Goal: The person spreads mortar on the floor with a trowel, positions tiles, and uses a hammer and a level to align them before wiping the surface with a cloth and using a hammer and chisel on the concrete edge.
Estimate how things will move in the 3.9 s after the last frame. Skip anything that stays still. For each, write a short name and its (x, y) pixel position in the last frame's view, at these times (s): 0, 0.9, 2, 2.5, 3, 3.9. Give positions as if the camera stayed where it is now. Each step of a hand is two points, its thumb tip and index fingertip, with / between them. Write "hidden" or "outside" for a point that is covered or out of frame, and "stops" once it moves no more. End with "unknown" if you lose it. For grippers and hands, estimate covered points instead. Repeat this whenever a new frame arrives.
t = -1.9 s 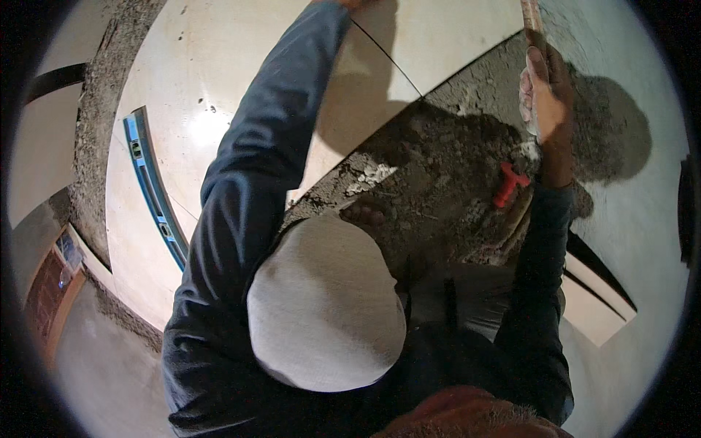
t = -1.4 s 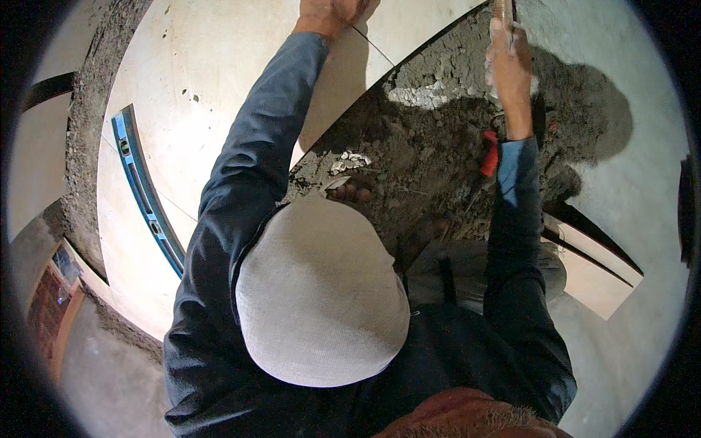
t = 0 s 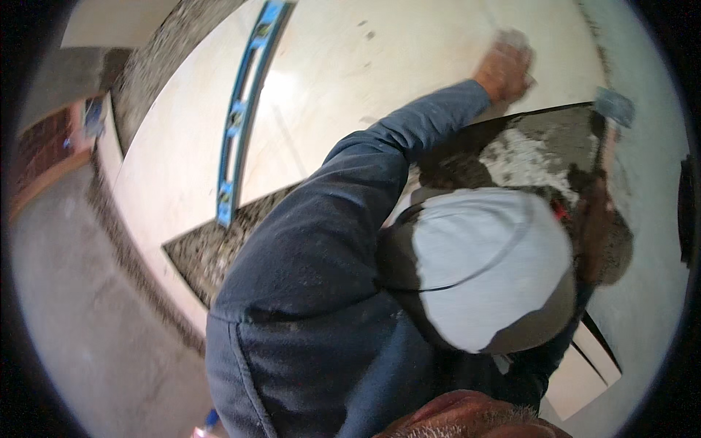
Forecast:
blue spirit level: (238, 113) (246, 97) outside outside outside outside
rubber mallet with wooden handle: (608, 140) (616, 202) (596, 224) (583, 215) (588, 207) (595, 194)
left hand: (526, 78)/(524, 51) (243, 119)/(252, 121) (397, 18)/outside outside outside outside
right hand: (592, 175)/(591, 173) (597, 254)/(591, 246) (575, 269)/(572, 259) (566, 258)/(565, 249) (574, 252)/(568, 241) (590, 232)/(582, 220)

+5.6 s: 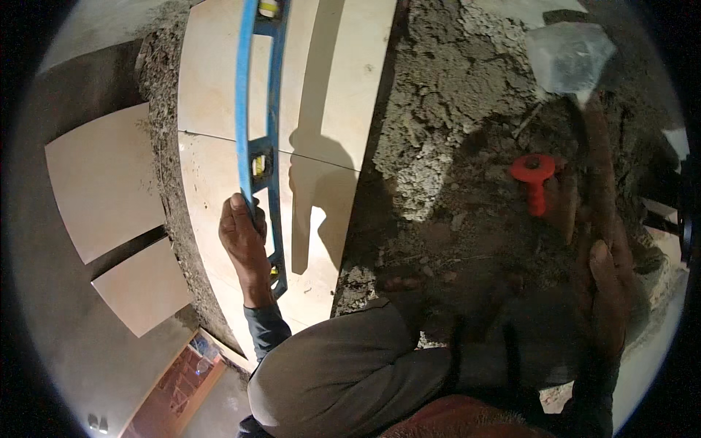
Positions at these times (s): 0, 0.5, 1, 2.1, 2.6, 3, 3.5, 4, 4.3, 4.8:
blue spirit level: (259, 161) (316, 159) (319, 162) (257, 259) (255, 310) (221, 341) stops
rubber mallet with wooden handle: (594, 118) (599, 120) hidden (509, 168) (497, 182) (487, 225) (483, 244) (557, 218) (526, 157) (547, 180)
left hand: (236, 193)/(256, 203) (280, 180)/(293, 193) (285, 180)/(297, 190) (267, 218)/(282, 220) (264, 327)/(263, 325) (350, 187)/(330, 154) (357, 181)/(352, 150) (308, 123)/(274, 95) (312, 115)/(278, 89) (313, 115)/(279, 89)
right hand: (604, 252)/(602, 217) (605, 258)/(602, 227) (597, 233)/(589, 203) (526, 281)/(539, 230) (523, 266)/(524, 243) (495, 276)/(508, 256) (458, 215)/(452, 181) (589, 215)/(630, 183) (556, 199)/(592, 186) (587, 209)/(628, 201)

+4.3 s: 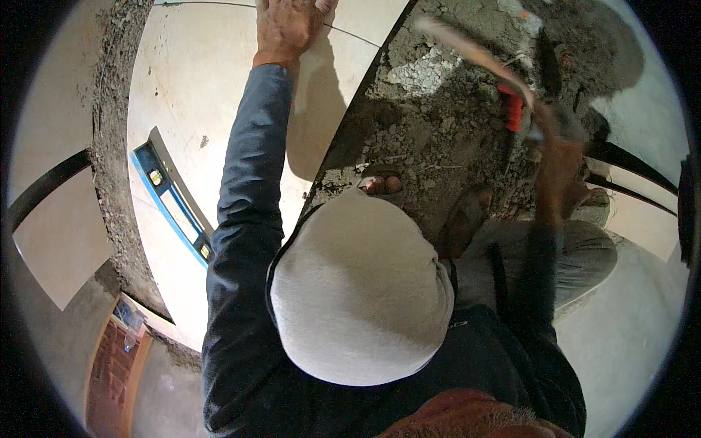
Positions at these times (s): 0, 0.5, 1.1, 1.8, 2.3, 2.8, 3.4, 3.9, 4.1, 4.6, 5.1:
rubber mallet with wooden handle: (513, 81) (537, 93) (500, 72) (516, 82) (519, 120) (537, 136) (478, 160) hidden hidden hidden hidden
red patterned cloth: hidden hidden hidden hidden hidden hidden hidden (343, 316) (343, 316) (313, 302) (275, 282)
left hand: outside outside (331, 0)/outside outside outside outside (333, 22)/(340, 7) (319, 251)/(311, 236) (318, 306)/(314, 308) (343, 302)/(337, 300) (247, 303)/(247, 277)
right hand: (538, 113)/(562, 113) (571, 111)/(595, 117) (532, 84)/(560, 85) (549, 101)/(587, 102) (548, 131)/(589, 116) (519, 148)/(547, 117) (491, 190)/(526, 150) (526, 130)/(540, 96) (540, 119)/(547, 84) (591, 138)/(595, 115) (567, 155)/(567, 130)

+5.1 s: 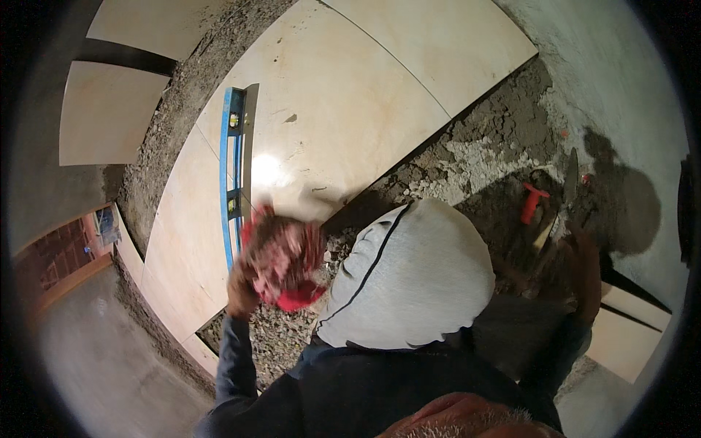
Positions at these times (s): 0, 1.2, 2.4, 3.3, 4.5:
red patterned cloth: (283, 258) (279, 54) (307, 135) stops
left hand: (247, 263)/(258, 244) (297, 64)/(291, 49) (407, 5)/outside (393, 45)/(365, 22) (343, 6)/outside

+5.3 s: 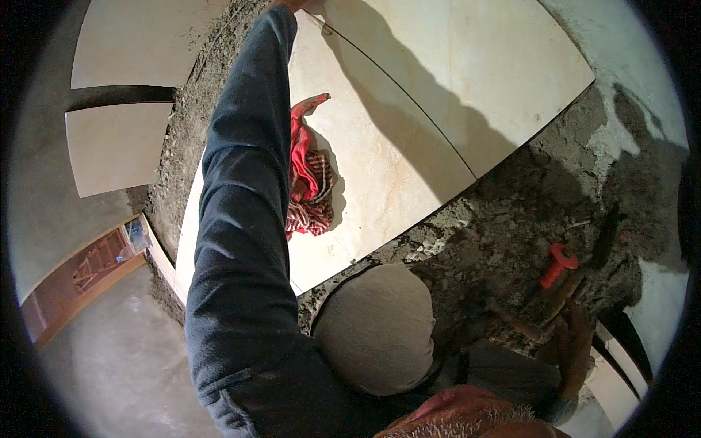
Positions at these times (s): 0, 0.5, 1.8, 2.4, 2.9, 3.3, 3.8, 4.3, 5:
red patterned cloth: (310, 175) (310, 175) (310, 175) (294, 129) (318, 78) (428, 217) (343, 222) stops
left hand: outside outside (351, 32)/(326, 13) (293, 134)/(282, 111) (402, 52)/(398, 38) (408, 238)/(414, 209) (378, 179)/(372, 152) unknown
right hand: (558, 323)/(568, 301) (575, 304)/(581, 283) (569, 321)/(586, 297) (572, 317)/(583, 297) (572, 322)/(584, 304) (568, 330)/(582, 310) (601, 363)/(611, 351) (546, 276)/(570, 270) (565, 271)/(571, 266)

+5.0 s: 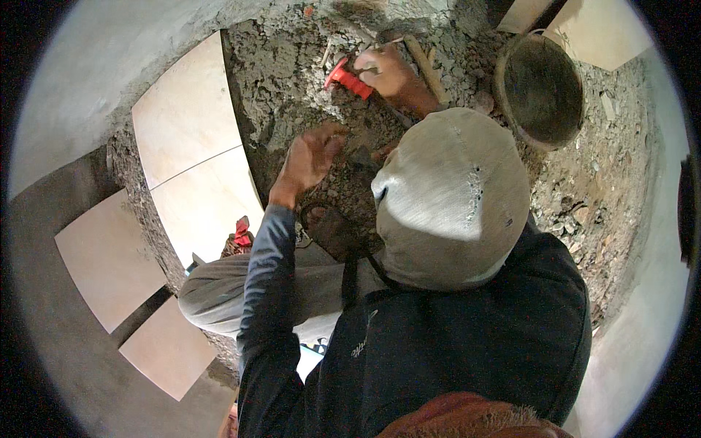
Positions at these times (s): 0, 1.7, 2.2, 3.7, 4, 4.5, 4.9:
chisel with red hand guard: (354, 83) hidden (336, 128) (257, 50) (262, 47) stops
steel trowel with wooden handle: (363, 36) (530, 91) (530, 91) (530, 91) (530, 91) hidden hidden
steel hammer with wooden handle: (419, 60) (419, 60) (413, 50) (430, 44) (438, 39) (372, 73) (356, 173)
left hand: (340, 142)/(342, 136) (438, 147)/(448, 122) (348, 113)/(351, 109) (244, 36)/(261, 34) stops
right hand: (360, 72)/(360, 63) (461, 179)/(458, 152) (394, 110)/(383, 80) (426, 64)/(431, 44) (423, 57)/(435, 41) (370, 77)/(362, 51) (329, 102)/(322, 84)

